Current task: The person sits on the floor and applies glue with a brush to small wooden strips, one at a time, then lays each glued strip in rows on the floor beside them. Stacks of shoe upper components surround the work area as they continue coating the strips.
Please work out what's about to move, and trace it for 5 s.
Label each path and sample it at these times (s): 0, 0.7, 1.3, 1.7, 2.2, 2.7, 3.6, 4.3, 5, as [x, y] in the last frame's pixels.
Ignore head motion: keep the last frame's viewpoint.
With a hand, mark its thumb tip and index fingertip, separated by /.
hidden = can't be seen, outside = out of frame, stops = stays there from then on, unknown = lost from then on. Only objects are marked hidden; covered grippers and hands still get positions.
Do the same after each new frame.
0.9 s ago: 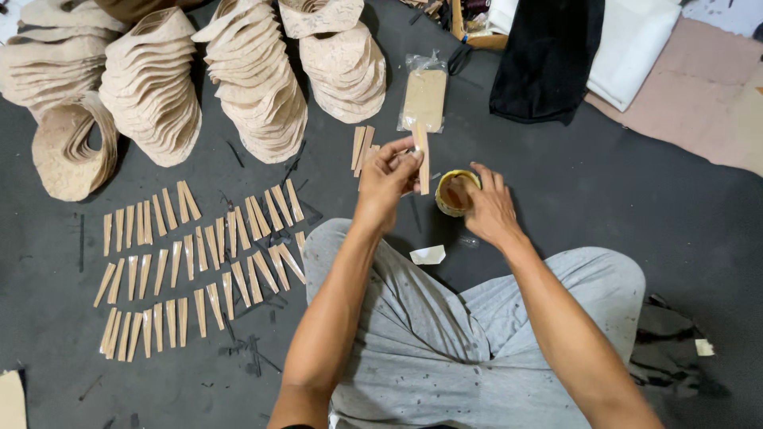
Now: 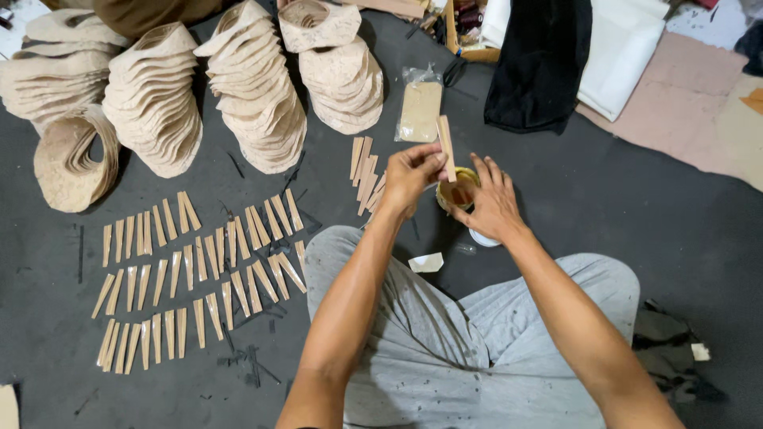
tapered tan strip: [447, 148] [453, 175] [458, 186] [465, 192] [458, 183] [444, 174] [335, 157] [293, 203] [302, 205]
left hand: [440, 158]/[443, 150] [446, 181]/[448, 165] [455, 193]/[457, 170] [459, 197]/[461, 174] [447, 180]/[454, 167] [437, 175]/[438, 161] [327, 160]/[326, 146] [291, 200]/[292, 197] [296, 204]/[296, 202]
right hand: [451, 210]/[459, 184] [467, 205]/[473, 200] [507, 182]/[467, 172] [503, 182]/[471, 167] [483, 198]/[459, 186] [467, 210]/[452, 193] [506, 173]/[496, 157] [498, 177]/[497, 157] [493, 179]/[495, 156]

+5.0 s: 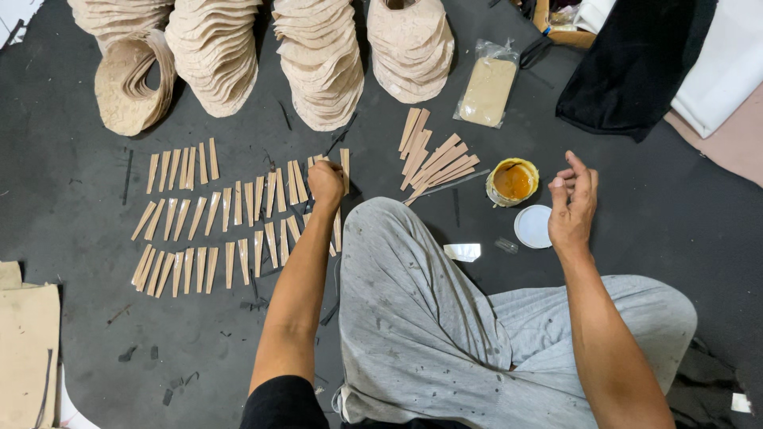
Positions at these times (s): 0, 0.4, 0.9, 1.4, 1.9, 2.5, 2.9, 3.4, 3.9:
tapered tan strip: [408, 129] [408, 129] [408, 129] [408, 129] [416, 141] [428, 124] [425, 143] [459, 127] [465, 117]
left hand: [339, 167]/[340, 166] [337, 170]/[329, 157] [310, 162]/[312, 153] [400, 134]/[396, 135] [412, 157]/[407, 142] [432, 146]/[428, 135] [446, 158]/[433, 139] [470, 131]/[461, 127] [479, 95]/[477, 120]
right hand: [557, 178]/[566, 154] [552, 178]/[564, 154] [552, 181]/[561, 156] [546, 185]/[556, 158] [539, 187]/[547, 160] [537, 188]/[547, 160] [534, 185]/[543, 155] [535, 185]/[545, 156] [541, 185]/[546, 157]

